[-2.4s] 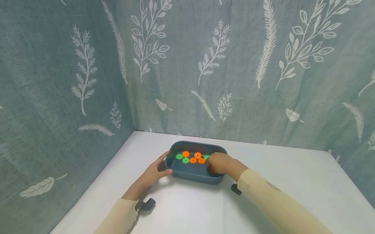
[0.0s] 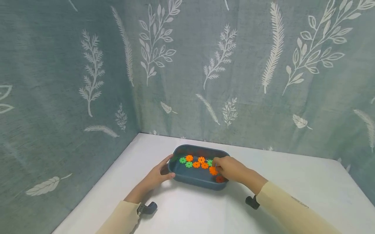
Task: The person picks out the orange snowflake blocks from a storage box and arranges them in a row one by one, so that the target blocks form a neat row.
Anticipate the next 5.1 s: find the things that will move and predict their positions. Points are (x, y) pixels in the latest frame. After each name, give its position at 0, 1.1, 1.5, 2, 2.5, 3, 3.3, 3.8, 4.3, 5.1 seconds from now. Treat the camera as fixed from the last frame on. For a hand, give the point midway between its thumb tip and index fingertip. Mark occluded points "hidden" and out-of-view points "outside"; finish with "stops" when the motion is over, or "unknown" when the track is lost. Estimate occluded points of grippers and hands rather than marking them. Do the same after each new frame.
orange snowflake block: (214, 171) (233, 168) (239, 166) (241, 172) (241, 172) (242, 174) (242, 174) (241, 175) (241, 175) hidden
right hand: (209, 168) (230, 166) (237, 165) (240, 169) (240, 170) (239, 171) (239, 172) (239, 173) (239, 170) (208, 163)

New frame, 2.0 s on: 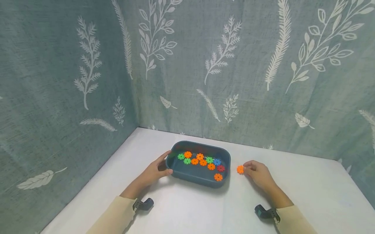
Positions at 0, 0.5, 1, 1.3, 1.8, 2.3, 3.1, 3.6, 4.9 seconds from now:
right hand: (238, 167) (238, 168) (238, 169) (238, 170) (237, 170) (237, 168) (206, 160) (210, 174) (206, 169)

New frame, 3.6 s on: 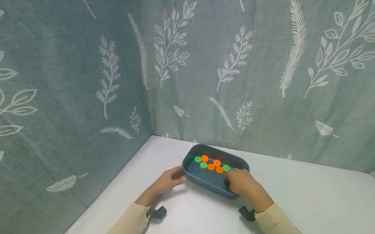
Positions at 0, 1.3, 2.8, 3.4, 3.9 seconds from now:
orange snowflake block: hidden hidden (225, 181) (237, 171) (249, 173)
right hand: (224, 184) (219, 178) (220, 180) (230, 170) (244, 171)

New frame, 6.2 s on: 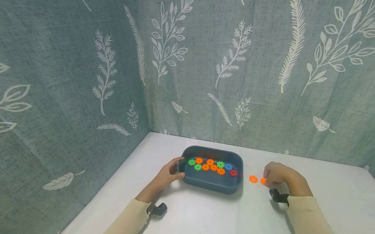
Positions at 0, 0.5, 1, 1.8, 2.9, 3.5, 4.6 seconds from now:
orange snowflake block: (221, 171) (221, 171) (221, 171) (219, 171) (219, 174) (231, 163) (263, 180)
right hand: (261, 182) (260, 180) (245, 166) (216, 172) (214, 172) (225, 160) (255, 177)

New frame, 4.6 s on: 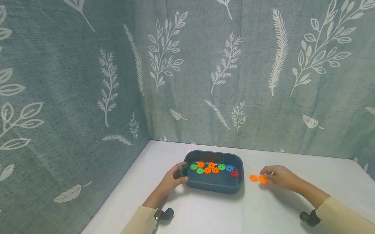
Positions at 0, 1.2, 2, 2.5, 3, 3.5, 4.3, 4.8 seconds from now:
orange snowflake block: (262, 177) (277, 180) stops
right hand: (256, 176) (270, 177) (269, 180) (267, 176) (243, 165) (223, 164) (212, 173) (213, 174)

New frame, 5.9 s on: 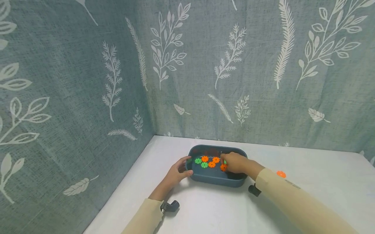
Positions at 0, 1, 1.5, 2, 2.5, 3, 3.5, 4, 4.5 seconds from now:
orange snowflake block: (224, 168) (238, 156) (254, 159) (268, 164) (278, 167) (287, 172) (293, 174) stops
right hand: (218, 167) (231, 154) (248, 157) (262, 163) (272, 165) (283, 170) (288, 172) (288, 173) (288, 177)

